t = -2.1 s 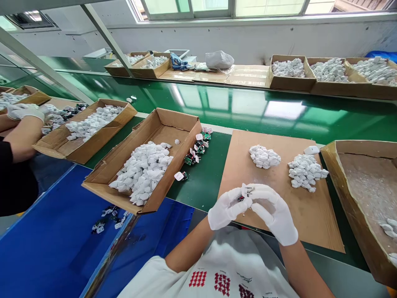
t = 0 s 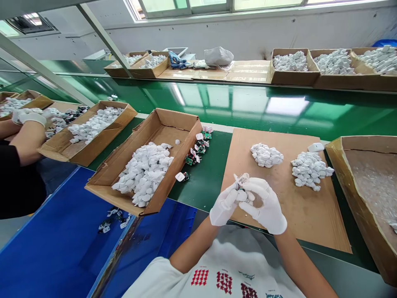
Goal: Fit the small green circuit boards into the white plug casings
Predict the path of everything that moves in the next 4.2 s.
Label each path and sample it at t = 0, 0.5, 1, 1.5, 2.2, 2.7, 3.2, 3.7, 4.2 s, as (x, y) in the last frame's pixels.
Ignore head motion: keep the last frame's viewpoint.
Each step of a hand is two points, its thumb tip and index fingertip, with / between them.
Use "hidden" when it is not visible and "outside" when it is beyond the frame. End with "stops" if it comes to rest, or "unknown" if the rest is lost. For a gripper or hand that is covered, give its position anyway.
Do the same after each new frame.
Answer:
green circuit board with white plug cap: (240, 183) (240, 184) (241, 185) (237, 185) (237, 186) (238, 188) (241, 188) (232, 186) (232, 192)
left hand: (238, 190)/(246, 181) (238, 189)/(248, 184) (241, 192)/(247, 180) (242, 191)/(249, 182) (238, 189)/(248, 207) (240, 191)/(242, 204) unknown
right hand: (242, 198)/(243, 185) (243, 196)/(242, 194) (244, 195)/(243, 193) (248, 193)/(240, 191) (242, 196)/(241, 190) (245, 197)/(241, 194) (246, 197)/(241, 193) (247, 197)/(246, 190) (250, 198)/(245, 191)

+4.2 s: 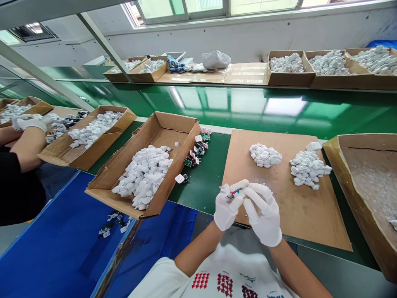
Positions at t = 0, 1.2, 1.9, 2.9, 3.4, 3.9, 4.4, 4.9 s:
green circuit board with white plug cap: (231, 192) (238, 187) (236, 189) (231, 177) (263, 109) (249, 108) stops
left hand: (242, 194)/(243, 184) (236, 187)/(246, 202) (238, 188)/(246, 203) (231, 180)/(250, 191) (233, 180)/(240, 179) (235, 181)/(242, 179) (236, 182)/(242, 179) (243, 188)/(243, 175)
right hand: (250, 197)/(244, 191) (243, 197)/(241, 188) (249, 197)/(241, 191) (249, 184)/(243, 176) (265, 109)/(267, 107) (261, 125)/(261, 122) (262, 126)/(260, 124) (262, 163)/(260, 165)

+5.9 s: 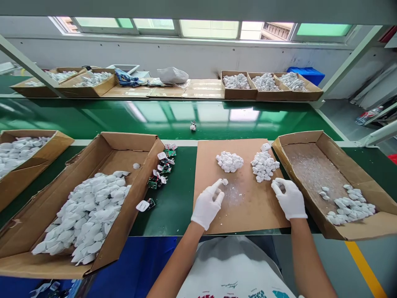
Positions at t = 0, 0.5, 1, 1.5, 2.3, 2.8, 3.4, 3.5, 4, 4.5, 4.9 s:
green circuit board with white plug cap: (146, 205) (146, 205) (146, 205) (161, 204) (212, 202) (218, 205) stops
left hand: (222, 193)/(224, 181) (236, 209)/(241, 218) (195, 203)/(196, 196) (167, 207)/(165, 189) (218, 204)/(215, 189) (218, 200)/(221, 190) (218, 199)/(223, 189) (217, 199)/(222, 189) (219, 203)/(221, 192) stops
right hand: (271, 184)/(272, 180) (232, 212)/(222, 204) (227, 204)/(225, 202) (230, 202)/(229, 194) (223, 205)/(219, 202) (227, 205)/(220, 201) (227, 200)/(220, 196) (225, 201)/(219, 198) (218, 202)/(222, 198) (221, 201)/(219, 198) (227, 200)/(220, 199)

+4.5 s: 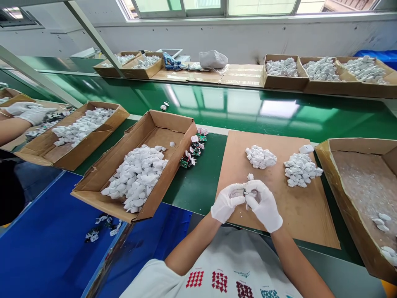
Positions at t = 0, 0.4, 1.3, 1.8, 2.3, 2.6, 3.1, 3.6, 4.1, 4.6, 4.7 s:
green circuit board with white plug cap: (245, 195) (246, 196) (247, 190) (246, 194) (236, 192) (238, 194) (241, 194) (238, 190) (237, 191) (235, 189) (233, 191)
left hand: (246, 199)/(246, 186) (246, 200)/(246, 186) (242, 194)/(244, 177) (243, 200)/(249, 182) (232, 182)/(242, 189) (235, 183)/(236, 196) (242, 201)/(248, 177) (241, 195)/(247, 200) (235, 194)/(241, 185) stops
right hand: (248, 195)/(246, 192) (254, 196)/(247, 193) (246, 197)/(247, 187) (247, 197)/(247, 192) (255, 195)/(250, 189) (242, 195)/(238, 186) (244, 200)/(243, 193) (246, 200)/(247, 191) (243, 200)/(242, 195) (240, 196)/(239, 194) (241, 197)/(238, 194)

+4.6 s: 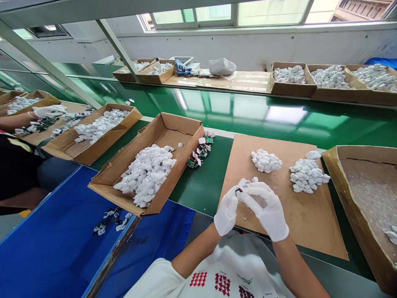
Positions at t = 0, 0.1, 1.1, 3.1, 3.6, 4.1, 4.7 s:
green circuit board with white plug cap: (240, 190) (238, 191) (237, 185) (231, 191) (236, 197) (236, 190) (240, 191)
left hand: (239, 195)/(246, 184) (240, 197)/(247, 185) (237, 188)/(240, 201) unknown
right hand: (245, 197)/(244, 195) (245, 197)/(243, 194) (239, 197)/(233, 190) (244, 196)/(243, 186) (246, 201)/(240, 194) (241, 200)/(237, 193) (241, 202)/(237, 198)

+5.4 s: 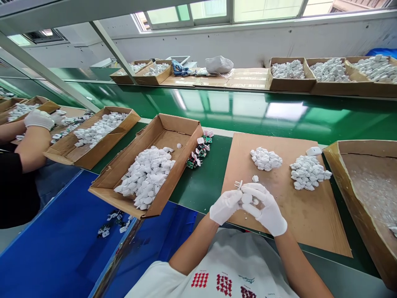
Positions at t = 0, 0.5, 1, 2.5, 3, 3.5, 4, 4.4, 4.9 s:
green circuit board with white plug cap: (239, 187) (240, 190) (240, 193) (237, 186) (231, 181) (273, 114) (270, 118) stops
left hand: (242, 192)/(248, 201) (239, 191)/(245, 206) (239, 189)/(245, 203) (237, 188)/(244, 201) (245, 190)/(251, 198) (235, 185)/(242, 182) (237, 185)/(245, 183) stops
right hand: (245, 201)/(241, 190) (245, 201)/(241, 198) (245, 202)/(240, 195) (243, 199)/(240, 191) (243, 194)/(235, 191) (270, 117)/(273, 114) (263, 136)/(264, 131) (255, 162)/(254, 162) (250, 164)/(249, 161)

